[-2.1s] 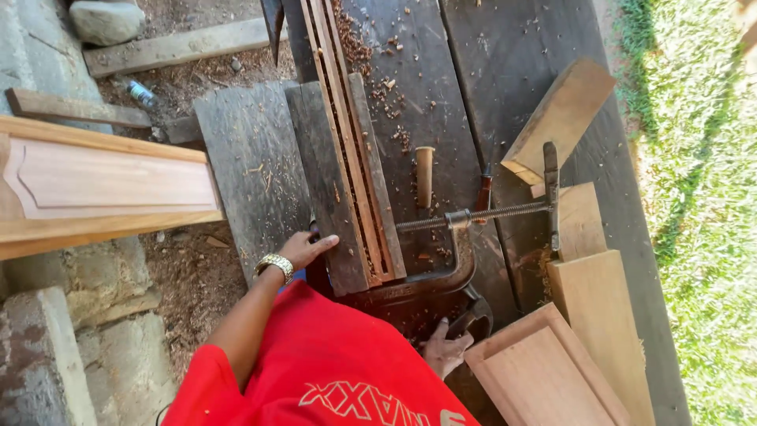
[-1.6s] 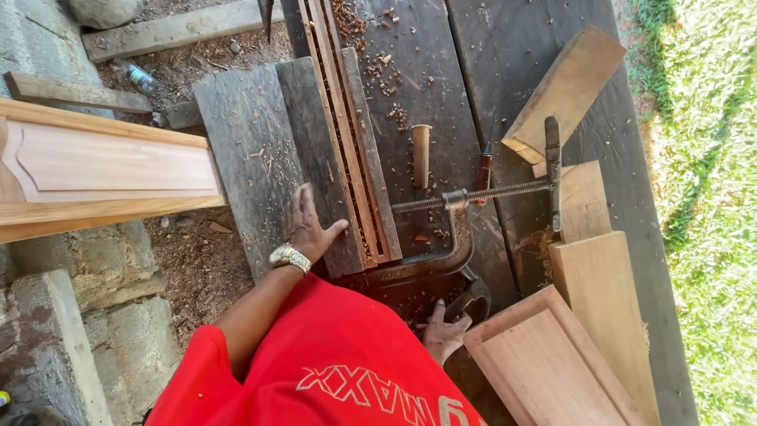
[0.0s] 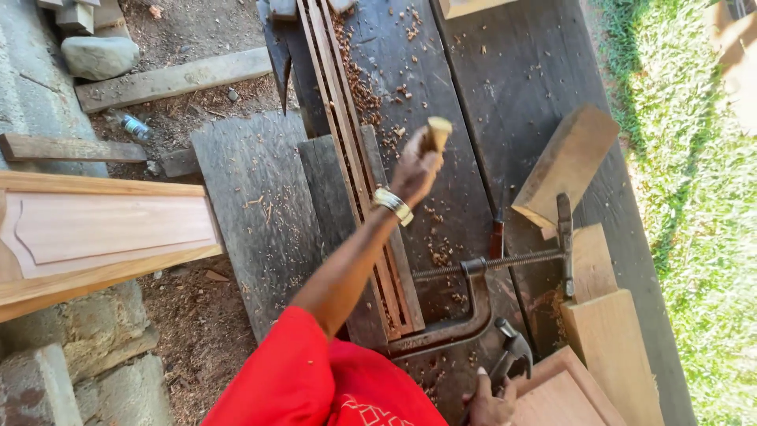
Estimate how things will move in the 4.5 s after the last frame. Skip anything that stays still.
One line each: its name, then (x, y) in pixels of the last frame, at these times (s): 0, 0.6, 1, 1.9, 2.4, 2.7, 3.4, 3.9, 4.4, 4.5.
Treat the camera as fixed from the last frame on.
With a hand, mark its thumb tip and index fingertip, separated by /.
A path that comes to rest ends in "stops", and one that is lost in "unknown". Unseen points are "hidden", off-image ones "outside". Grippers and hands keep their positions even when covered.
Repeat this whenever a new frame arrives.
wooden-handled chisel: (433, 141) outside outside outside outside outside outside outside stops
black claw hammer: (493, 380) (426, 256) stops
left hand: (441, 155)/(443, 130) outside outside outside outside outside outside outside stops
right hand: (483, 372)/(499, 377) (415, 265)/(433, 245) (416, 262)/(435, 242) (417, 267)/(437, 243) stops

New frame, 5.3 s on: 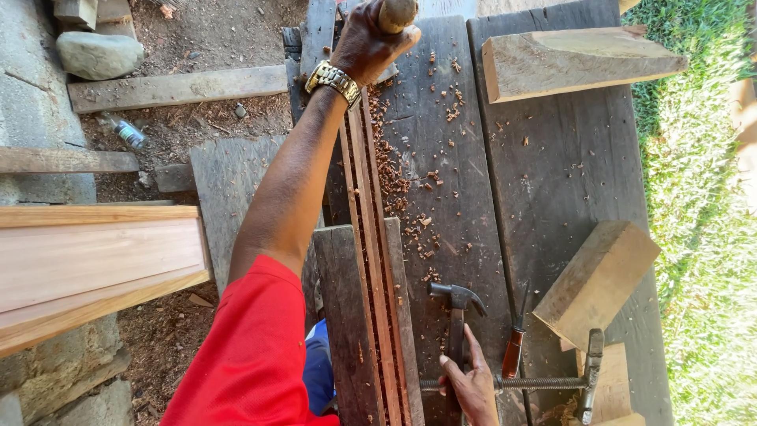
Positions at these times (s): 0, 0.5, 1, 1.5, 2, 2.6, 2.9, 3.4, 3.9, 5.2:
wooden-handled chisel: (394, 17) (391, 17) (383, 3) (377, 2) (372, 3) (377, 0) (366, 12) outside outside (379, 30)
black claw hammer: (457, 337) (488, 311) (486, 52) (451, 39) (444, 40) (472, 22) (435, 48) (466, 67) (488, 98) (444, 69)
left hand: (422, 35)/(408, 21) (417, 32)/(407, 16) (416, 20)/(402, 6) (403, 17)/outside (406, 16)/(399, 6) (404, 17)/(395, 12) (398, 22)/(391, 14) (397, 15)/(392, 5) (398, 4)/outside (407, 41)/(396, 24)
right hand: (443, 358)/(469, 325) (467, 344)/(500, 311) (475, 144)/(520, 77) (448, 125)/(475, 54) (447, 128)/(468, 58) (453, 115)/(490, 54) (440, 133)/(458, 62) (461, 155)/(486, 84) (479, 183)/(512, 119) (454, 150)/(471, 76)

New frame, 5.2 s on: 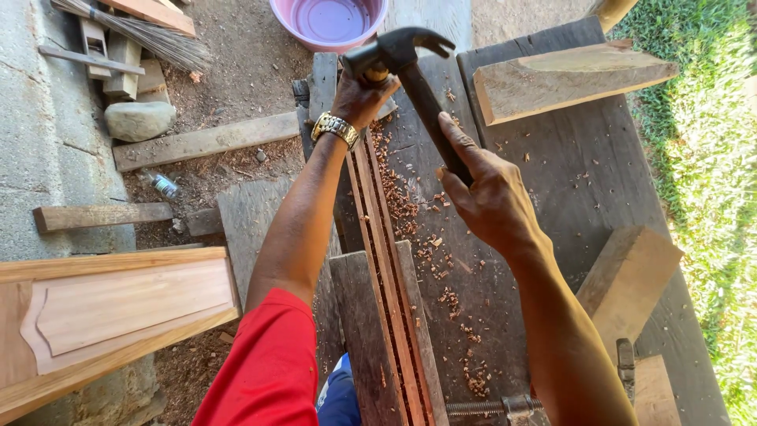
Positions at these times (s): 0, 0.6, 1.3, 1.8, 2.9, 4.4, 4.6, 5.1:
wooden-handled chisel: (373, 76) (379, 68) (375, 66) (362, 62) (375, 64) (362, 93) (364, 72) (371, 80)
black claw hammer: (425, 104) (432, 89) (458, 79) (439, 111) (476, 94) (411, 118) (441, 80) (430, 108)
left hand: (398, 82)/(387, 69) (402, 79)/(393, 74) (400, 78)/(391, 76) (386, 80)/(386, 62) (401, 77)/(390, 68) (387, 90)/(377, 78) (392, 86)/(382, 85) (400, 92)/(389, 91)
right hand: (442, 172)/(448, 107) (445, 166)/(457, 104) (445, 153)/(468, 99) (446, 181)/(461, 121) (471, 172)/(499, 110) (431, 179)/(434, 120) (438, 159)/(458, 100) (438, 177)/(448, 118)

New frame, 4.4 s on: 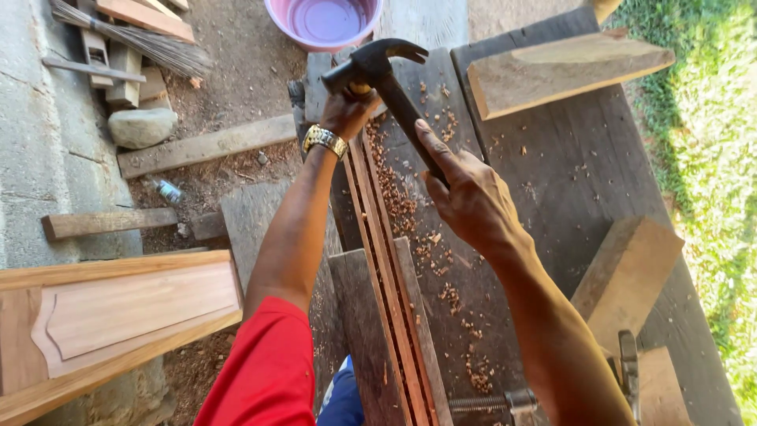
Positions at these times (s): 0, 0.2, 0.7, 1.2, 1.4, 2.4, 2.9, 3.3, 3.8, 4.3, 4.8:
wooden-handled chisel: (358, 89) (359, 67) (367, 76) (356, 55) (356, 56) (364, 64) (363, 62) (367, 63) stops
black claw hammer: (406, 114) (433, 74) (424, 103) (449, 96) (453, 91) (432, 74) (456, 82) (465, 86) (467, 86) (465, 70) (442, 78)
left hand: (383, 85)/(373, 73) (388, 81)/(379, 80) (397, 87)/(386, 86) (386, 67)/(377, 61) (383, 68)/(375, 69) (391, 75)/(382, 72) (390, 72)/(381, 74) (393, 75)/(383, 73) stops
right hand: (429, 175)/(429, 115) (433, 155)/(451, 94) (435, 173)/(443, 113) (456, 170)/(472, 108) (458, 168)/(475, 106) (441, 150)/(453, 83) (461, 157)/(480, 93) (464, 161)/(487, 94) (468, 160)/(492, 93) (464, 150)/(490, 86) (446, 151)/(461, 86)

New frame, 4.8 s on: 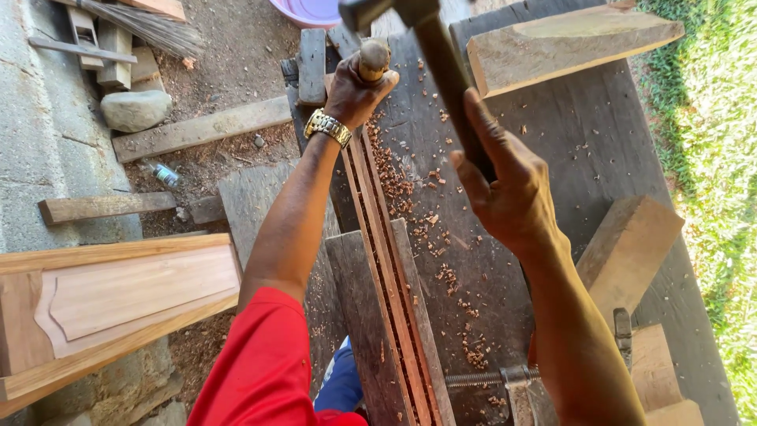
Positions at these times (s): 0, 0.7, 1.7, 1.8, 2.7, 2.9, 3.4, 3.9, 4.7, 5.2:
wooden-handled chisel: (371, 64) (361, 79) (349, 63) (355, 60) (350, 70) (352, 86) (360, 55) (373, 62) (380, 75) (367, 84)
black claw hammer: (450, 82) (413, 106) (458, 103) (460, 99) (408, 101) (407, 118) (472, 130) (493, 130) (495, 117) (424, 118)
left hand: (397, 78)/(386, 73) (395, 82)/(386, 79) (382, 75)/(371, 67) (385, 75)/(373, 72) (381, 79)/(372, 79) (380, 94)/(374, 97) (385, 63)/(378, 64) (399, 76)/(389, 74) (404, 90)/(391, 84) (397, 91)/(387, 83)
right hand: (453, 156)/(470, 91) (440, 158)/(447, 105) (464, 179)/(482, 119) (464, 177)/(485, 116) (426, 177)/(433, 117) (425, 177)/(433, 117) (468, 199)/(497, 146) (482, 204)/(514, 154) (481, 196)/(521, 142) (439, 179)/(452, 121)

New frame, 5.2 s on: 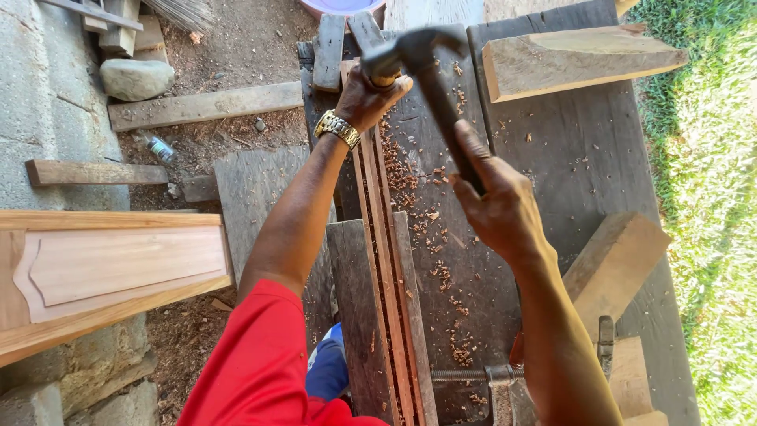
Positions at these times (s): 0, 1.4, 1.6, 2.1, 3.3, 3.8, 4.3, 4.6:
wooden-handled chisel: (380, 76) (374, 88) (372, 78) (363, 42) (373, 86) (369, 89) (362, 94) (370, 84)
black claw hammer: (442, 112) (424, 123) (429, 113) (453, 129) (419, 112) (418, 116) (410, 120) (428, 114)
left hand: (410, 84)/(400, 76) (403, 92)/(396, 87) (396, 93)/(389, 78) (389, 56)/(386, 52) (399, 95)/(392, 86) stops
right hand: (453, 174)/(471, 116) (443, 177)/(456, 123) (441, 184)/(452, 129) (454, 196)/(475, 141) (434, 174)/(447, 116) (440, 184)/(442, 125) (441, 189)/(436, 129) (441, 182)/(446, 124)

